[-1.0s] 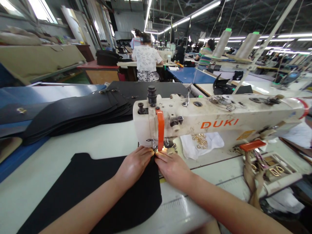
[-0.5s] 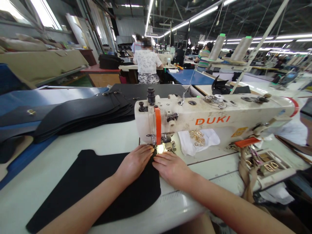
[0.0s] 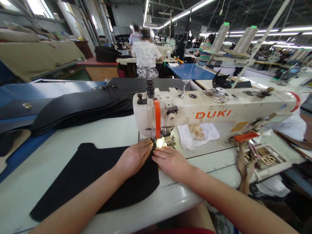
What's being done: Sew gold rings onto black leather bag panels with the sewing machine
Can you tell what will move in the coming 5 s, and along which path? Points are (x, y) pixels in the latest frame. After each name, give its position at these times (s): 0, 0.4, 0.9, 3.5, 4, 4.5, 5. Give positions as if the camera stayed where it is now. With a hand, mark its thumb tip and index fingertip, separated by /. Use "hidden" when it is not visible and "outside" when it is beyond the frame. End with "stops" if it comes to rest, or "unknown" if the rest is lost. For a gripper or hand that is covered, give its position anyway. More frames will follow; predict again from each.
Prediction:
black leather bag panel: (99, 179) (98, 178) (98, 177) (72, 102) stops
left hand: (152, 151)/(155, 146) (152, 151)/(155, 146) (152, 148)/(154, 146) (9, 138)/(1, 132) unknown

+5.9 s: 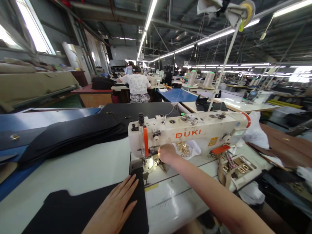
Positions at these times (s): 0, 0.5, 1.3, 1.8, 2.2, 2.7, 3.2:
small black leather strip: hidden (160, 148) (154, 188) (151, 193) (142, 200) (145, 196) (158, 188)
gold ring: hidden hidden hidden hidden (179, 149) (175, 157) (170, 182)
left hand: (134, 206)/(140, 181) (134, 203)/(138, 180) (153, 191)/(151, 196) (149, 196)/(149, 198) (139, 204)/(139, 205) (144, 200)/(144, 201) (155, 194)/(155, 194)
right hand: (159, 154)/(158, 151) (162, 152)/(161, 153) (183, 156)/(183, 158) (184, 157)/(183, 159) (182, 157)/(181, 160) (175, 158)/(175, 157) (171, 183)/(169, 181)

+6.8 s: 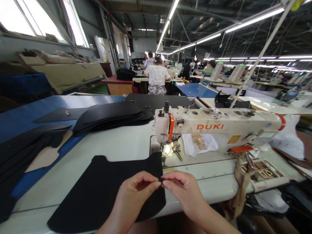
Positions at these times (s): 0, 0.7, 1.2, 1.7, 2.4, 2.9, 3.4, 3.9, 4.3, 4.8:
black leather bag panel: (107, 192) (107, 192) (107, 192) (107, 192) (109, 191) (110, 191) (111, 191) (112, 190) (113, 189) (114, 190)
small black leather strip: (160, 180) (161, 177) (162, 176) (162, 177) (165, 167) (161, 160) (161, 162) (163, 161) stops
gold ring: (161, 181) (162, 178) (162, 179) (161, 179) (160, 167) (158, 161) hidden hidden hidden hidden
left hand: (160, 184)/(156, 185) (161, 181)/(161, 175) (161, 180)/(161, 179) (161, 180)/(162, 180) (156, 168)/(160, 157) (156, 166)/(159, 161) (159, 162)/(160, 166) stops
right hand: (162, 183)/(161, 181) (164, 177)/(162, 180) (162, 180)/(160, 180) (164, 180)/(160, 182) (165, 168)/(166, 169) (161, 162)/(161, 163) (161, 162)/(160, 164) (167, 163)/(164, 165) (166, 166)/(164, 167) (168, 220)/(159, 194)

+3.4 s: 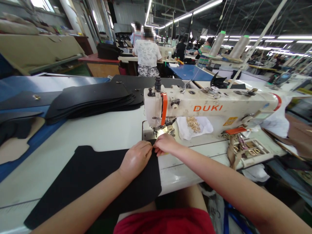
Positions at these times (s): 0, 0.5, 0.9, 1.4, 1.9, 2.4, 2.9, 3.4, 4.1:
black leather bag panel: (97, 182) (98, 181) (99, 180) (100, 181) (101, 178) stops
right hand: (154, 148)/(153, 150) (160, 148)/(157, 150) (159, 151)/(157, 152) (163, 201)/(153, 179) (155, 168)/(153, 166) (155, 168)/(153, 166) (155, 166)/(154, 164) (155, 164)/(153, 161) (156, 161)/(153, 155)

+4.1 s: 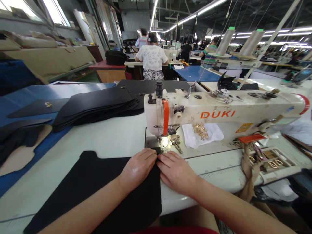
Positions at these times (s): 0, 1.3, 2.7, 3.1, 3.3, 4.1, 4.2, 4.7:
black leather bag panel: (100, 192) (109, 173) (111, 168) (111, 169) (110, 170) (111, 167) stops
small black leather strip: (159, 155) (160, 145) (160, 143) stops
left hand: (157, 160)/(158, 160) (157, 150)/(161, 145) (157, 148)/(161, 143) stops
right hand: (159, 173)/(157, 166) (162, 153)/(162, 153) (162, 149)/(163, 151) (162, 152)/(161, 152) (161, 156)/(160, 156) stops

